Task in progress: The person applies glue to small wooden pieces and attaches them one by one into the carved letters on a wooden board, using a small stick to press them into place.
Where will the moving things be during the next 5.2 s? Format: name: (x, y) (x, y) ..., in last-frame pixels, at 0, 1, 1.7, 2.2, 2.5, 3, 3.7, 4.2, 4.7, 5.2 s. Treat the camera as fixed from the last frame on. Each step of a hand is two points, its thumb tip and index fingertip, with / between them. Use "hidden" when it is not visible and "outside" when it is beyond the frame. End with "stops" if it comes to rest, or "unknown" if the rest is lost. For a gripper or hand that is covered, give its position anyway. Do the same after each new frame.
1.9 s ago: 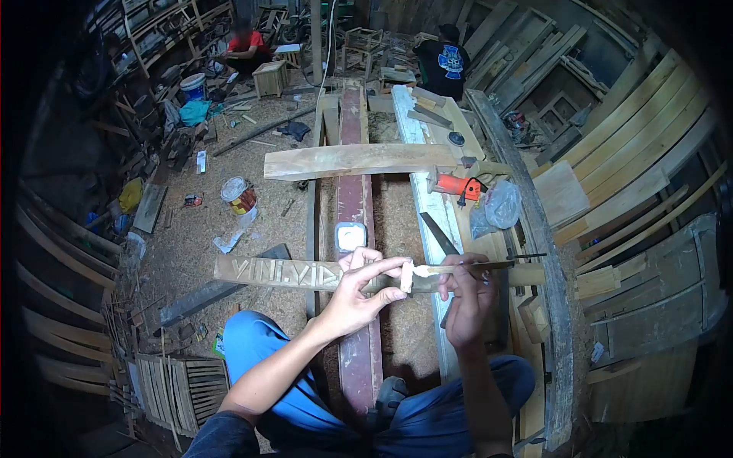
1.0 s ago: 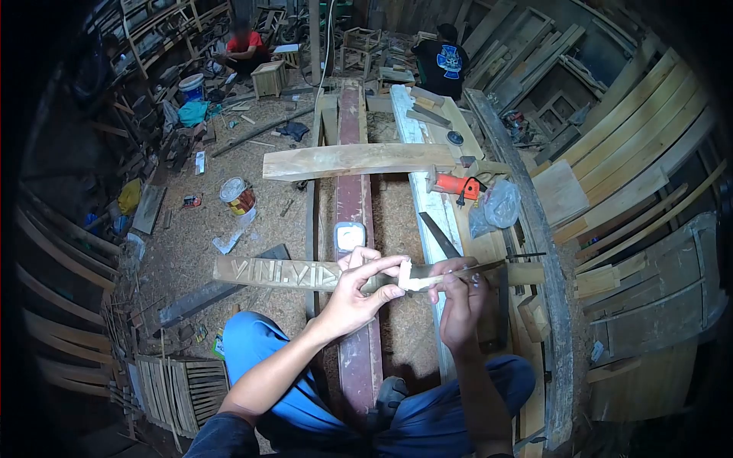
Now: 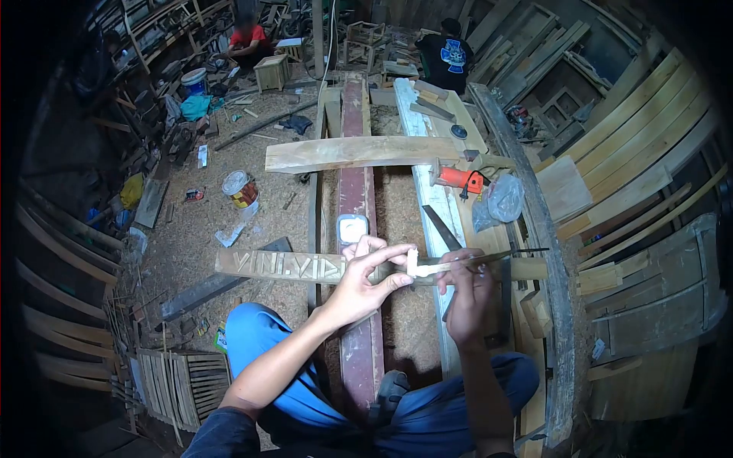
thin wooden glue stick: (464, 263) (512, 264) (500, 271) (493, 281) stops
small wooden letter piece: (412, 262) (457, 236) (437, 256) (436, 266) (437, 266) (443, 269) (441, 272) stops
left hand: (410, 281)/(410, 244) (456, 255)/(454, 217) (430, 274)/(434, 236) (433, 289)/(437, 247) (431, 289)/(434, 248) (431, 290)/(437, 251) (429, 295)/(438, 252) stops
right hand: (455, 260)/(452, 256) (512, 258)/(511, 247) (493, 265)/(496, 260) (486, 279)/(488, 269) (489, 278)/(492, 269) stops

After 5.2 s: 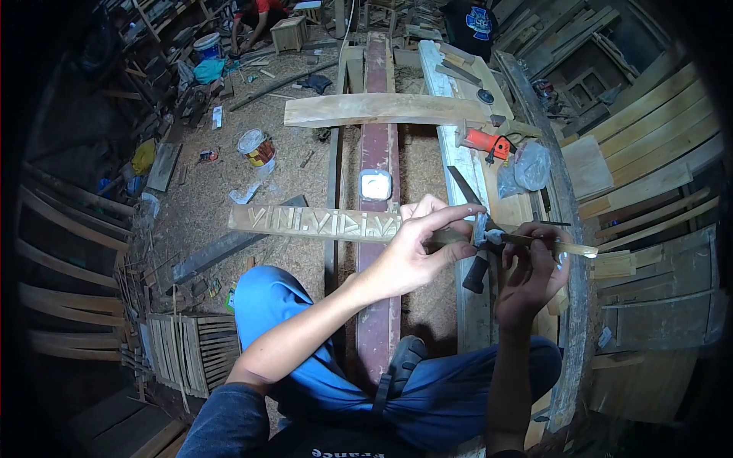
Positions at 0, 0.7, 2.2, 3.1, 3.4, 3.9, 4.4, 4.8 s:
thin wooden glue stick: (541, 244) (532, 238) (534, 234) (528, 229) (528, 230) (523, 239) (523, 227) (436, 233)
small wooden letter piece: (479, 229) (471, 220) (467, 218) (461, 215) (461, 215) (456, 214) (448, 221) (372, 215)
left hand: (466, 254)/(478, 206) (465, 242)/(471, 199) (463, 235)/(465, 194) (458, 230)/(459, 190) (460, 230)/(461, 190) (453, 226)/(456, 190) (443, 233)/(450, 195) (376, 225)/(362, 203)
right hand: (537, 236)/(536, 229) (522, 232)/(525, 223) (523, 227)/(524, 221) (519, 221)/(518, 216) (519, 223)/(520, 216) (510, 231)/(512, 224) (508, 221)/(513, 214) (434, 234)/(431, 220)

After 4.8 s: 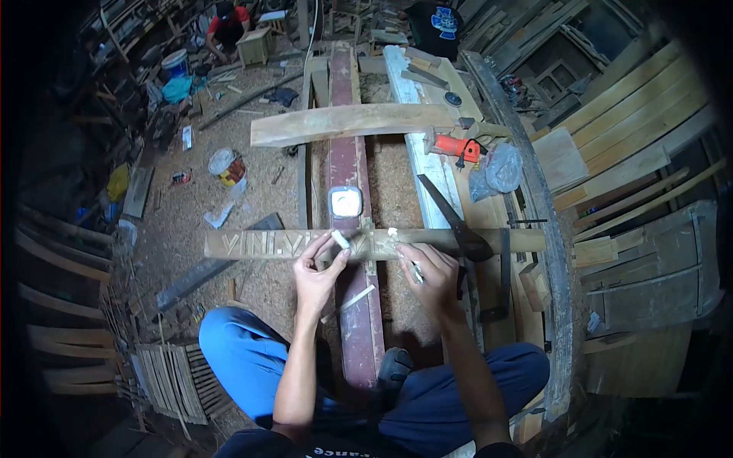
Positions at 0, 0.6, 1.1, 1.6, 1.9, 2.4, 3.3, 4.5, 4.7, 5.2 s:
thin wooden glue stick: (407, 255) (395, 238) (409, 246) (420, 246) (415, 254) (409, 245) (411, 247) (408, 249) stops
small wooden letter piece: (341, 240) (338, 237) (348, 230) (370, 247) (385, 248) (387, 240) stops
left hand: (347, 250)/(331, 228) (342, 249)/(330, 223) (348, 241)/(340, 223) (373, 257)/(367, 239) (387, 256)/(381, 239) (388, 247)/(384, 231) (388, 248)/(384, 232) (382, 246)/(381, 233) stops
right hand: (404, 256)/(400, 243) (405, 241)/(395, 222) (410, 246)/(408, 234) (419, 243)/(418, 241) (415, 250)/(415, 247) (411, 244)/(411, 242) (412, 245)/(412, 244) (408, 247)/(408, 246) stops

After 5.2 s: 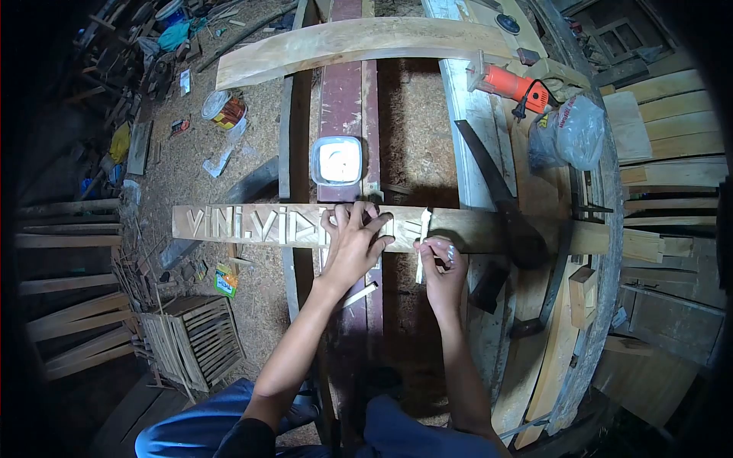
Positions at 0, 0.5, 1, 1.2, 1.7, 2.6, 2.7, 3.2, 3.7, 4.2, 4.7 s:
thin wooden glue stick: (421, 245) (423, 247) (423, 250) (424, 251) (424, 252) (419, 247) (420, 247) (423, 252) (421, 253) (420, 263) (417, 259)
left hand: (389, 237)/(388, 216) (393, 239)/(390, 217) (393, 238)/(386, 216) (394, 238)/(386, 216) (390, 238)/(385, 214) (390, 238)/(385, 217) (391, 238)/(385, 216) (390, 241)/(386, 215) (391, 245)/(385, 213) (368, 265)/(355, 237) (394, 240)/(377, 193)
right hand: (423, 243)/(424, 240) (424, 246)/(425, 243) (423, 248)/(424, 244) (425, 250)/(426, 246) (426, 251)/(427, 247) (420, 244)/(420, 238) (421, 244)/(422, 240) (425, 250)/(426, 246) (423, 250)/(424, 244) (423, 260)/(423, 256) (419, 256)/(419, 251)

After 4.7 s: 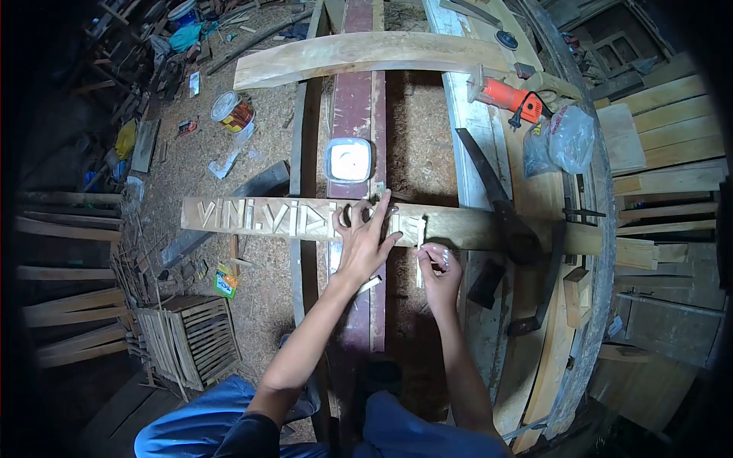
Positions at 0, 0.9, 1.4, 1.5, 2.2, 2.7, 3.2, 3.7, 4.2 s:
thin wooden glue stick: (420, 252) (423, 249) (441, 254) (439, 257) (457, 263) (469, 269) (464, 287) (472, 294) (470, 301)
small wooden letter piece: (395, 223) (396, 223) hidden hidden hidden hidden (398, 241) (398, 241) hidden
small wooden letter piece: (409, 230) (409, 230) (410, 232) (410, 232) (412, 235) (423, 256) (408, 269) (411, 261) (415, 257)
left hand: (399, 234)/(386, 188) (398, 234)/(394, 194) (413, 240)/(419, 228) (413, 240)/(419, 229) (412, 241)/(412, 233) (427, 264)/(424, 253) (409, 280)/(406, 265) (401, 280)/(393, 258) (403, 272)/(400, 254)
right hand: (422, 249)/(422, 245) (426, 247)/(426, 243) (443, 251)/(441, 243) (441, 253)/(440, 246) (458, 264)/(461, 250) (469, 268)/(470, 256) (446, 282)/(452, 268) (451, 290)/(450, 277) (447, 291)/(448, 287)

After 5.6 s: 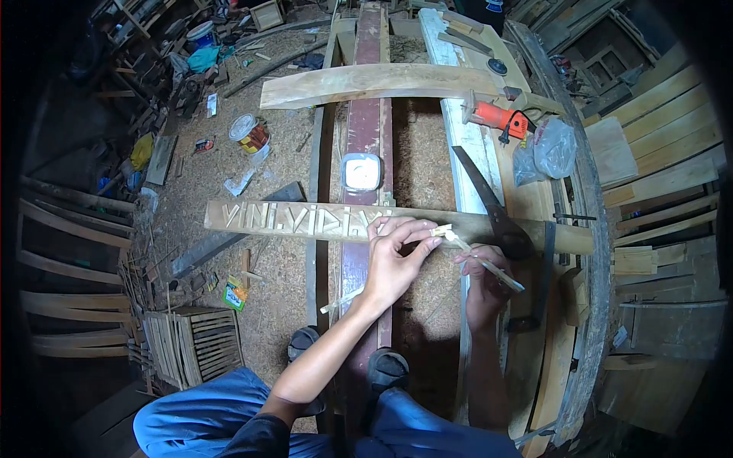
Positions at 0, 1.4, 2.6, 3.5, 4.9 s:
thin wooden glue stick: (483, 261) (446, 274) (449, 287) (475, 261) (477, 245)
small wooden letter piece: (441, 231) (420, 239) (413, 251) (412, 263) (416, 263)
left hand: (437, 239)/(432, 226) (422, 251)/(415, 237) (421, 265)/(397, 242) (421, 278)/(392, 250) (427, 279)/(388, 246)
right hand: (468, 254)/(467, 254) (441, 267)/(438, 259) (434, 283)/(440, 274) (463, 260)/(461, 251) (471, 246)/(463, 236)

